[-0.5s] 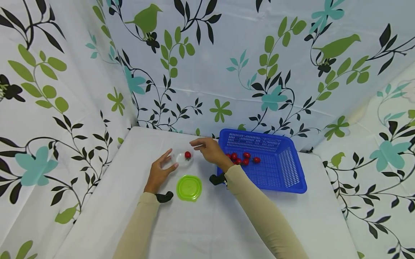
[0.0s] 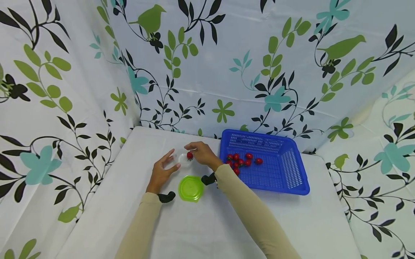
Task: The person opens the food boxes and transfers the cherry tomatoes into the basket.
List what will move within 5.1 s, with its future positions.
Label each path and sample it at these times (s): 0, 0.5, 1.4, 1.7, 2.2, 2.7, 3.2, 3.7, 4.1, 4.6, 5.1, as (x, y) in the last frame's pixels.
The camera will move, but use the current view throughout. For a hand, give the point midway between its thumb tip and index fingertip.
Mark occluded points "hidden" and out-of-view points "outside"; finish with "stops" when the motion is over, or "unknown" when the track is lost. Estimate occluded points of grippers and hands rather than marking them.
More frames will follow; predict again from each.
red cherry tomato: (190, 155) (190, 155) hidden hidden hidden (180, 159) (179, 157) (179, 155) (185, 150) (197, 145) (209, 141)
right hand: (186, 150) (180, 151) (177, 158) (177, 158) (178, 157) (177, 159) (175, 156) (175, 155) (181, 151) (193, 145) (205, 142)

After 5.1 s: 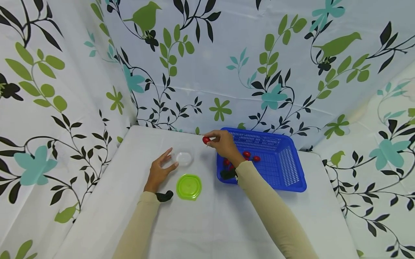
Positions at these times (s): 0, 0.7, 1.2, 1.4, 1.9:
red cherry tomato: (206, 140) (225, 140) (236, 143) (239, 144) (242, 151)
right hand: (202, 140) (221, 141) (233, 143) (236, 144) (238, 150)

